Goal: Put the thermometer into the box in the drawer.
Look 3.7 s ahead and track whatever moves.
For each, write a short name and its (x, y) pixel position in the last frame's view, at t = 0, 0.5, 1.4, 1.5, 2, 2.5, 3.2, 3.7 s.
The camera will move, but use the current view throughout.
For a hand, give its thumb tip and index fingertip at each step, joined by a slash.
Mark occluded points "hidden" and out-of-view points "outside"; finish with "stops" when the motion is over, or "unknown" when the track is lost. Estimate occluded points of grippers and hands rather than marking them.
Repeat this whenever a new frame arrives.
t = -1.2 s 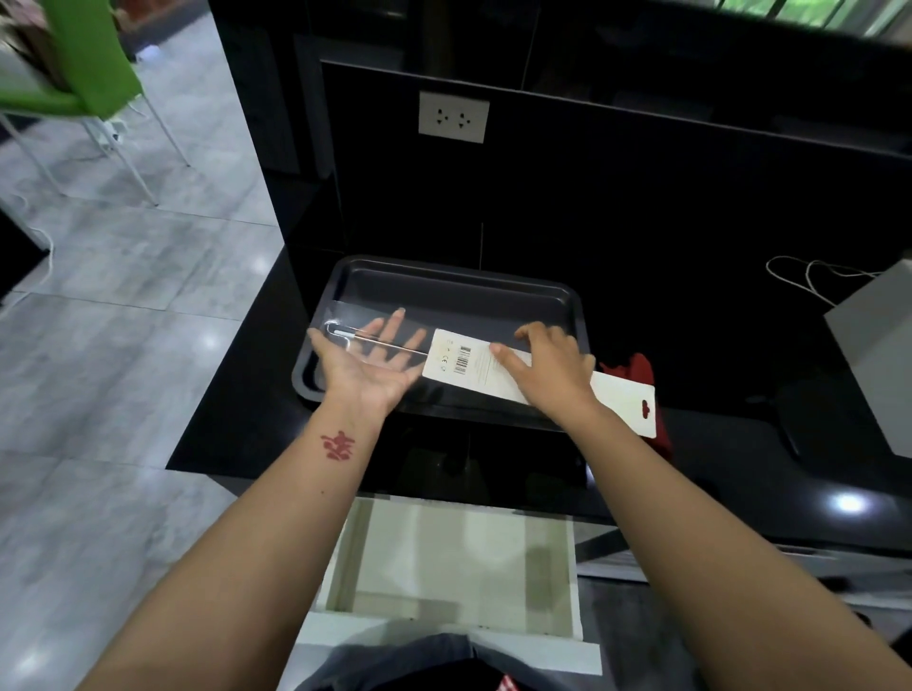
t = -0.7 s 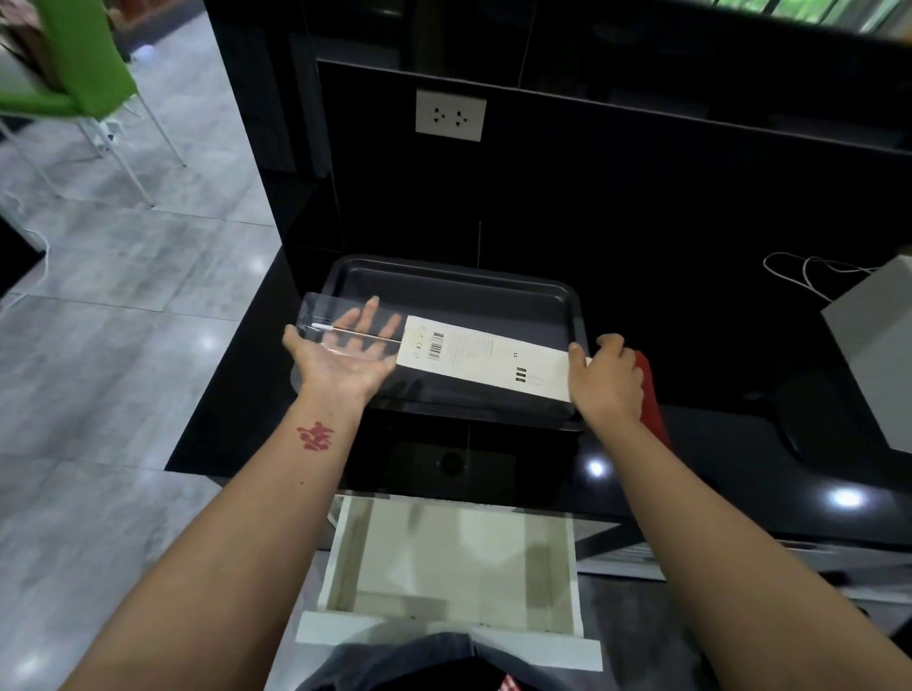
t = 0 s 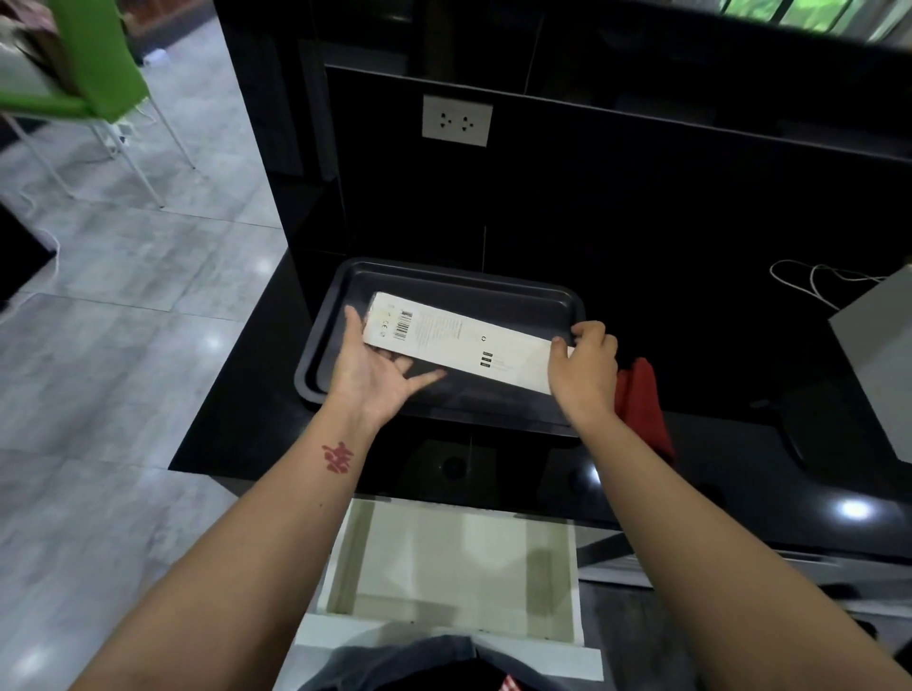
thermometer in white card and clear plastic package: (467, 345) (446, 362) (430, 368) (435, 374) (469, 437) (445, 518) (462, 580) (449, 563)
left hand: (365, 309)/(401, 314) (375, 324)/(382, 320) (406, 339)/(396, 323) (410, 343)/(401, 327) (405, 407)/(347, 412) (407, 514)/(400, 471) (442, 583)/(433, 543) (438, 563)/(423, 539)
right hand: (557, 341)/(574, 330) (491, 372)/(509, 374) (473, 417)/(482, 365) (479, 426)/(488, 373) (526, 481)/(527, 416) (505, 564)/(505, 493) (510, 616)/(511, 550) (487, 595)/(489, 538)

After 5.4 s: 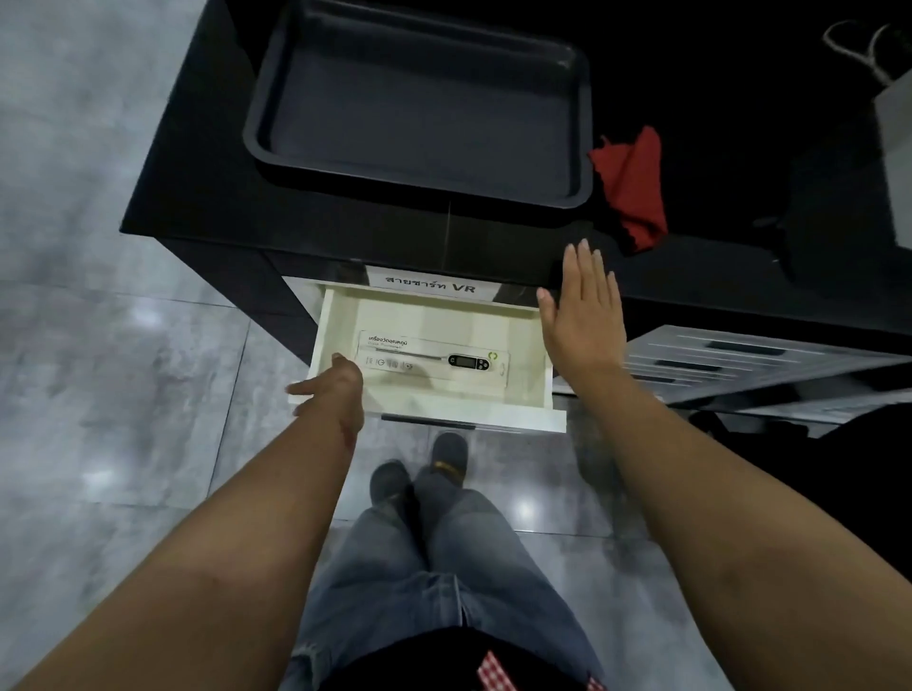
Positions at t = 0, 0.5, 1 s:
white drawer: (432, 363) (431, 362) (425, 308)
left hand: (347, 361)/(305, 382) (303, 367)/(320, 365) (318, 275)/(346, 296)
right hand: (547, 289)/(576, 248) (529, 290)/(572, 248) (526, 293)/(572, 249)

